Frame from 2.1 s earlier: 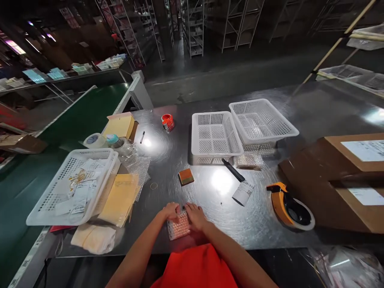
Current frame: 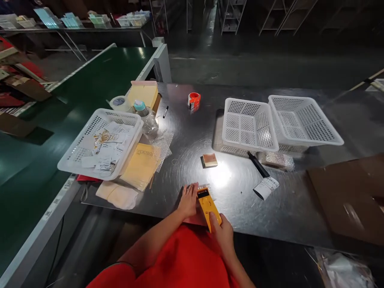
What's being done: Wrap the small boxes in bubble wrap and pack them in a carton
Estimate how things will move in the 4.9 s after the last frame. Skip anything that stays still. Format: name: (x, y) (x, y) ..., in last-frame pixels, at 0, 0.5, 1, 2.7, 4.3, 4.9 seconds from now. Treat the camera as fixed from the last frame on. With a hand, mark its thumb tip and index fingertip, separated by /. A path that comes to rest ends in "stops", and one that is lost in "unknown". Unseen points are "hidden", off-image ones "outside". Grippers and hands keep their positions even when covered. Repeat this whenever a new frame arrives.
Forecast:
small box in bubble wrap: (201, 191) (204, 198) (198, 183) (188, 187) (188, 181) (196, 181)
yellow tape dispenser: (209, 210) (218, 236) (213, 205) (207, 197) (204, 192) (293, 204)
left hand: (194, 207)/(197, 185) (199, 205)/(203, 187) (194, 191)/(196, 179) (188, 187)/(189, 178) (195, 181)/(193, 178) (197, 177)/(195, 179)
right hand: (212, 212)/(212, 221) (220, 239)/(217, 246) (218, 209)/(214, 217) (211, 196)/(210, 204) (208, 188)/(210, 196) (298, 208)/(294, 215)

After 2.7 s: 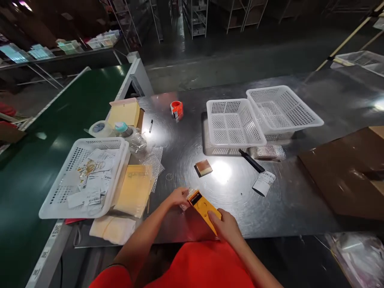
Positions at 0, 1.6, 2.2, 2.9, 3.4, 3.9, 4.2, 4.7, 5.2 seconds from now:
small box in bubble wrap: (187, 200) (185, 194) (191, 196) (186, 170) (187, 164) (186, 160) (186, 150) stops
yellow tape dispenser: (205, 211) (202, 203) (286, 196) (297, 183) stops
bubble wrap sheet: (154, 165) (154, 165) (154, 165) (154, 165) (154, 165) (154, 165) (154, 165) (154, 160) (190, 174)
left hand: (187, 201)/(186, 190) (192, 194)/(189, 190) (190, 193)/(189, 194) (192, 178)/(185, 166) (185, 176)/(186, 161) (192, 176)/(184, 159) (187, 163)/(178, 149) (156, 171)/(158, 170) (189, 190)/(192, 182)
right hand: (209, 208)/(211, 217) (206, 199)/(210, 206) (296, 202)/(294, 209) (229, 178)/(224, 171) (203, 160)/(195, 154) (189, 158)/(190, 161) (188, 147)/(190, 147) (211, 175)/(209, 171) unknown

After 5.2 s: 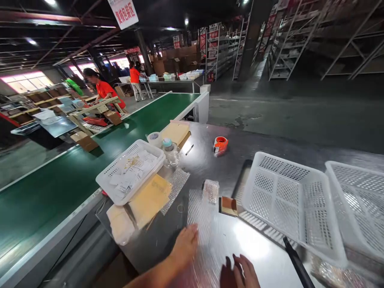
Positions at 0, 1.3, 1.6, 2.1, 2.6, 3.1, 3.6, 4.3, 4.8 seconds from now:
small shiny brown box: (229, 206) (199, 252) (199, 253) (198, 251) (203, 256) (200, 250) (200, 252) (198, 250) (198, 256)
bubble wrap sheet: (202, 220) (201, 275) (201, 280) (200, 277) (204, 241) (203, 240) (201, 241) (198, 246) (197, 253)
left hand: (191, 239)/(199, 231) outside/(198, 287) (193, 287)/(196, 286) (192, 285)/(194, 285) (196, 257)/(202, 253) (198, 262)/(203, 259) (198, 276)/(204, 266) (199, 261)/(201, 263) (195, 256)/(202, 252)

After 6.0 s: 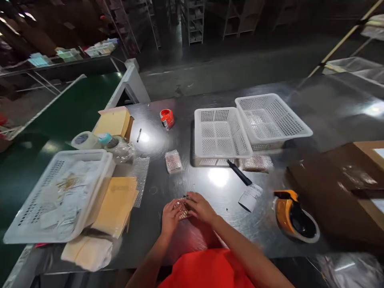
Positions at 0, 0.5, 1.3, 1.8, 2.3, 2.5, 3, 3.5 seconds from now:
small shiny brown box: (181, 210) (182, 210) (178, 204) (180, 201) stops
yellow tape dispenser: (295, 217) (291, 216) (180, 217) (179, 221) stops
bubble wrap sheet: (181, 210) (182, 210) (177, 202) (180, 200) stops
left hand: (178, 209)/(181, 206) (178, 210)/(179, 207) (175, 209)/(180, 203) (176, 215)/(178, 197) (174, 208)/(179, 200) (175, 209)/(181, 208) (174, 217)/(180, 216) (178, 216)/(180, 213)
right hand: (188, 210)/(183, 201) (283, 224)/(285, 227) (187, 213)/(189, 221) (185, 216)/(188, 226) stops

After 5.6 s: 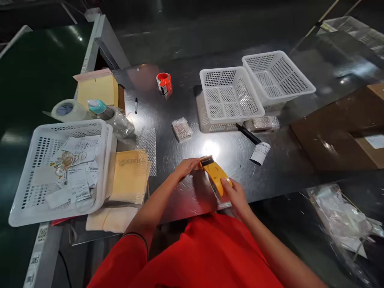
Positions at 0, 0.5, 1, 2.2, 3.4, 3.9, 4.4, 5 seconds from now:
small shiny brown box: (201, 163) (187, 149) hidden (198, 163) (242, 183) hidden hidden (210, 175)
yellow tape dispenser: (217, 179) (200, 149) (201, 152) (225, 175) (306, 165) stops
bubble wrap sheet: (201, 162) (187, 149) hidden (198, 162) (242, 181) hidden hidden (210, 175)
bubble wrap sheet: (147, 150) (147, 150) (147, 150) (147, 150) (147, 150) (151, 148) (168, 155) (209, 191)
left hand: (196, 163)/(199, 161) (191, 164)/(189, 146) unknown
right hand: (220, 178)/(219, 186) (204, 147)/(204, 154) (205, 150)/(205, 158) (228, 170)/(228, 180) (244, 172)/(231, 158) unknown

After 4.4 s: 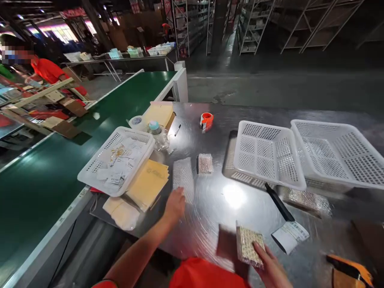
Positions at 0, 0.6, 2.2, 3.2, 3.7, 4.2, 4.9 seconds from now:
small shiny brown box: hidden (214, 223) (214, 221) (212, 222) (213, 221) (208, 218) (205, 219)
bubble wrap sheet: (183, 180) (206, 241) (212, 216) (209, 215) (209, 212) (205, 213) (204, 216)
left hand: (183, 203)/(186, 203) (209, 259)/(216, 258) (213, 212)/(214, 214) (212, 227)/(216, 221) (212, 228)/(217, 221) (212, 227)/(214, 224) (208, 226)/(204, 219)

